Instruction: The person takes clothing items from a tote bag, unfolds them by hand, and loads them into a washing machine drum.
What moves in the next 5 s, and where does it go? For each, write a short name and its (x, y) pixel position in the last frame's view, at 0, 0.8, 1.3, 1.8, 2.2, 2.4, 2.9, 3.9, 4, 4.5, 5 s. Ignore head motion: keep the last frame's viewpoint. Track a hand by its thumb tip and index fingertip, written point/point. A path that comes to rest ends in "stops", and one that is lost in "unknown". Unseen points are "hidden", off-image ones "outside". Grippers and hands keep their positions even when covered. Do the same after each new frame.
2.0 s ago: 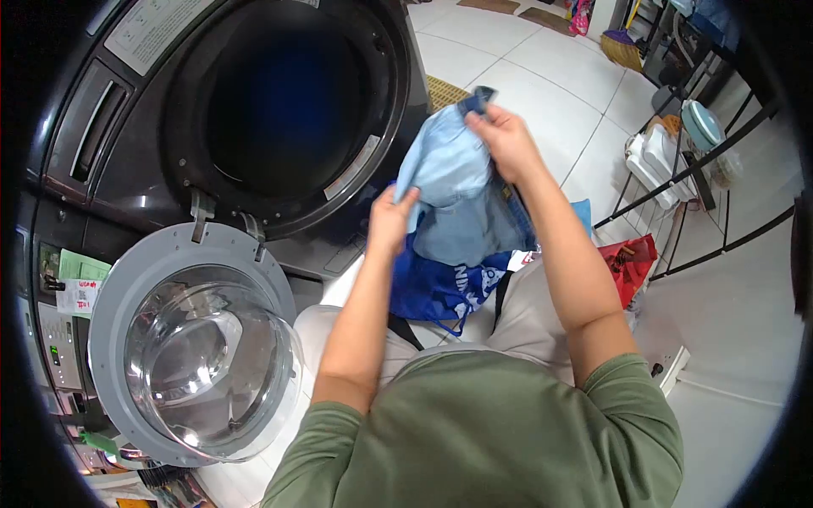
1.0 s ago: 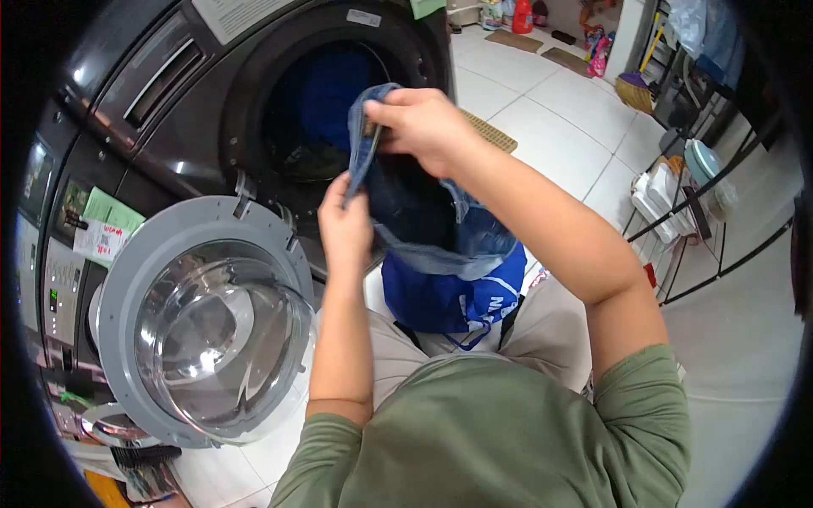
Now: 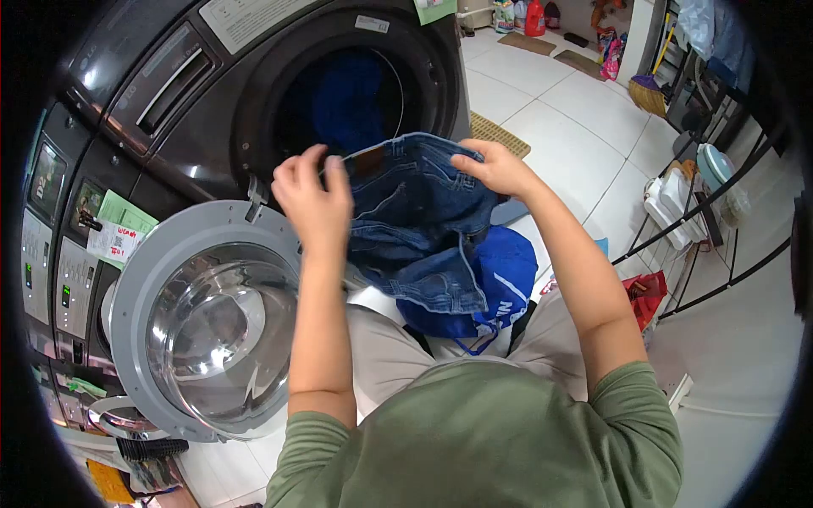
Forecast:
blue jeans with pale lining: (413, 222) (440, 258) (470, 253) (471, 259) (460, 245) (440, 243) (450, 269) (416, 137) (420, 162) (335, 108) (309, 169)
left hand: (353, 167)/(347, 161) (419, 235)/(405, 210) (443, 200)/(442, 192) (463, 238)/(452, 219) (403, 240)/(409, 236) (415, 202)/(422, 216) (461, 221)/(462, 196) (389, 144)/(407, 133) (405, 164)/(408, 151) (319, 223)/(309, 212) (332, 217)/(325, 208)
right hand: (452, 165)/(452, 162) (463, 195)/(463, 193) (437, 237)/(438, 216) (451, 280)/(438, 251) (511, 242)/(516, 227) (481, 231)/(491, 225) (441, 257)/(440, 250) (467, 122)/(488, 84) (446, 201)/(463, 171) (320, 77)/(311, 75) (319, 188)/(333, 158)

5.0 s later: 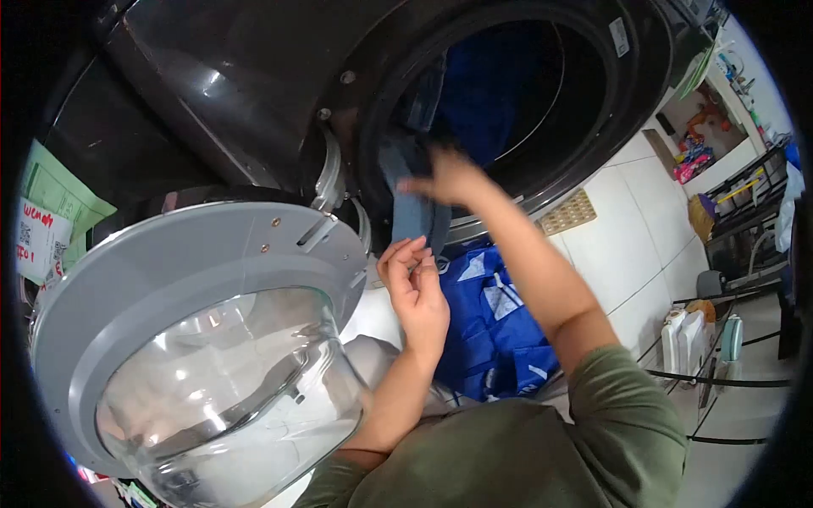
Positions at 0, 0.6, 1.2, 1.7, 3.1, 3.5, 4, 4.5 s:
blue jeans with pale lining: (413, 159) (409, 146) (405, 134) stops
black trousers: hidden hidden hidden (505, 351) (578, 330) (624, 370) (656, 326) (579, 366)
blue printed tote bag: (493, 324) (493, 324) (503, 336) (515, 342) outside stops
left hand: (426, 260)/(421, 242) (415, 257)/(417, 244) (506, 368)/(514, 350) (476, 405)/(479, 371) (565, 255)/(552, 245) (741, 306)/(740, 278) (509, 300)/(548, 275) (525, 348)/(531, 337)
right hand: (401, 181)/(431, 145) (360, 115)/(364, 109) (535, 356)/(533, 346) (534, 375)/(535, 363) (724, 281)/(712, 277) (665, 307)/(688, 252) unknown

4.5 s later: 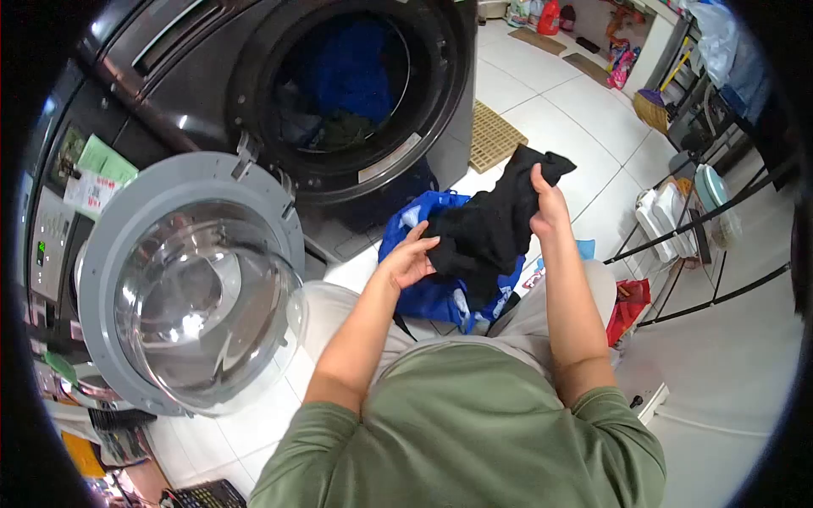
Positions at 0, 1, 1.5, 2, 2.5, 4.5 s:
black trousers: (489, 229) (452, 216) (455, 223) (455, 197) (481, 236) (465, 102)
left hand: (424, 224)/(440, 223) (449, 167)/(461, 164) (427, 175)/(438, 161) (398, 202)/(412, 202) (471, 243)/(446, 251) (443, 159)/(436, 131)
right hand: (538, 163)/(522, 164) (445, 246)/(446, 197) (457, 277)/(464, 251) (477, 121)/(482, 108) (444, 239)/(444, 229) outside

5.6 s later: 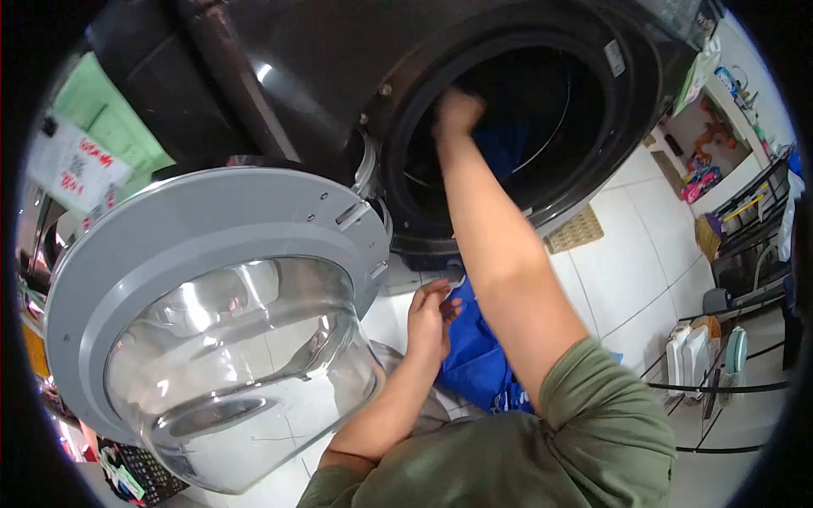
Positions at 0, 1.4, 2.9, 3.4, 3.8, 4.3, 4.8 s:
black trousers: (489, 95) (464, 166) stops
blue denim jeans: hidden (589, 339) (543, 364) (555, 369) (556, 366) (566, 375) (607, 391)
left hand: (441, 291)/(445, 282) (494, 370)/(489, 346) (502, 347)/(489, 336) (522, 357)/(530, 347) (547, 376)/(555, 370) (545, 371)/(552, 365) (578, 358)/(581, 341)
right hand: (447, 89)/(460, 83) (637, 321)/(634, 314) (555, 358)/(554, 351) (524, 389)/(516, 371) (503, 388)/(502, 385) (511, 421)/(518, 401) (632, 366)/(641, 335)

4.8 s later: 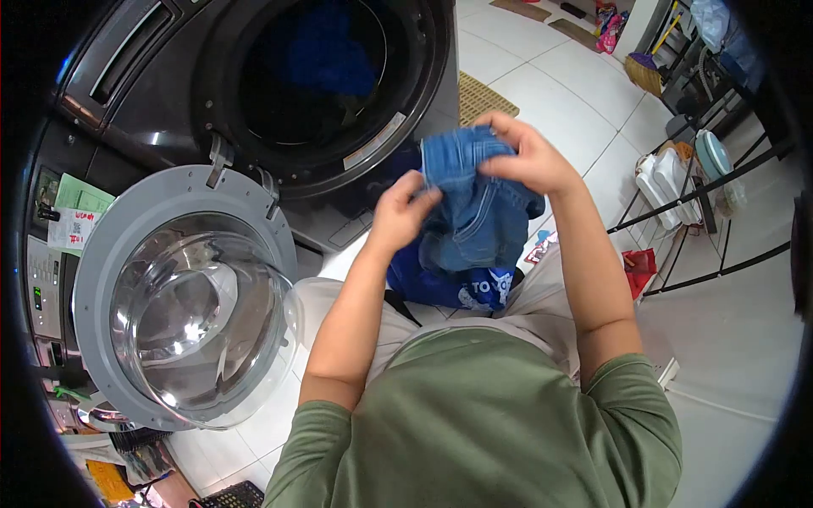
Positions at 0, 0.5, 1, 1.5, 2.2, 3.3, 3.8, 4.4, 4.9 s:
blue denim jeans: (473, 203) (495, 188) (460, 164) (467, 206) (340, 102) (298, 118) (291, 112) stops
slate gray garment: hidden hidden hidden hidden hidden hidden hidden (469, 225) (480, 176)
blue printed tote bag: (455, 273) (455, 273) (455, 273) (455, 273) (455, 273) (455, 273) (455, 273) (449, 241) (448, 244)
left hand: (436, 191)/(436, 177) (433, 225)/(436, 230) (460, 145)/(459, 116) (493, 206)/(497, 169) (432, 144)/(415, 130) (318, 196)/(323, 192) (375, 200)/(376, 196) (407, 282)/(389, 255) (436, 242)/(408, 210)
right hand: (483, 166)/(473, 134) (541, 106)/(552, 86) (469, 212)/(471, 181) (445, 241)/(432, 231) unknown

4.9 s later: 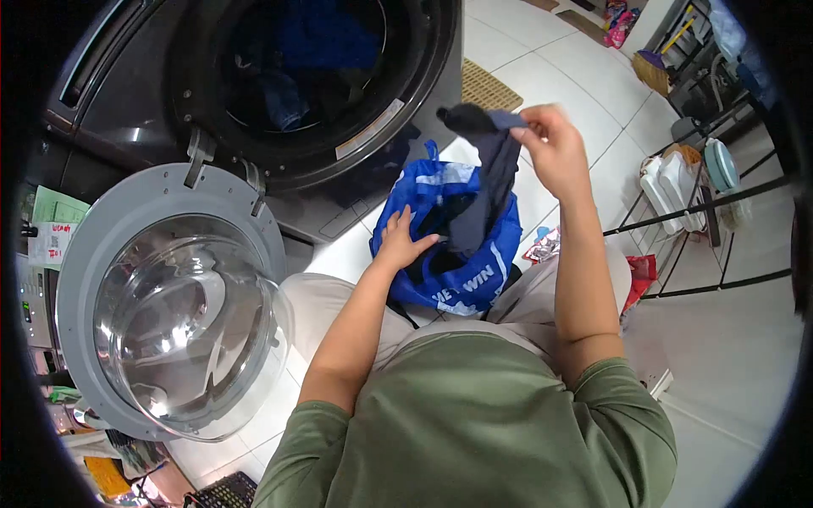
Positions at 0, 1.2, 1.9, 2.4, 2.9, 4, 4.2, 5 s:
slate gray garment: (485, 178) (410, 221) (260, 80) (286, 95) stops
blue polo shirt with white collar: hidden hidden hidden hidden (474, 273) (439, 204) (474, 133) (401, 103)
left hand: (433, 241)/(404, 205) (413, 185)/(415, 157) (301, 182)/(298, 171) (324, 181)/(329, 174) (381, 192)/(383, 188) (368, 193)/(370, 187) (367, 180)/(368, 172) (287, 85)/(251, 69)
right hand: (516, 130)/(523, 120) (436, 224)/(434, 191) (310, 79)/(314, 58) (411, 226)/(421, 221) (491, 285)/(486, 282) (502, 168)/(503, 162) (528, 97)/(530, 81) (538, 17)/(527, 17)

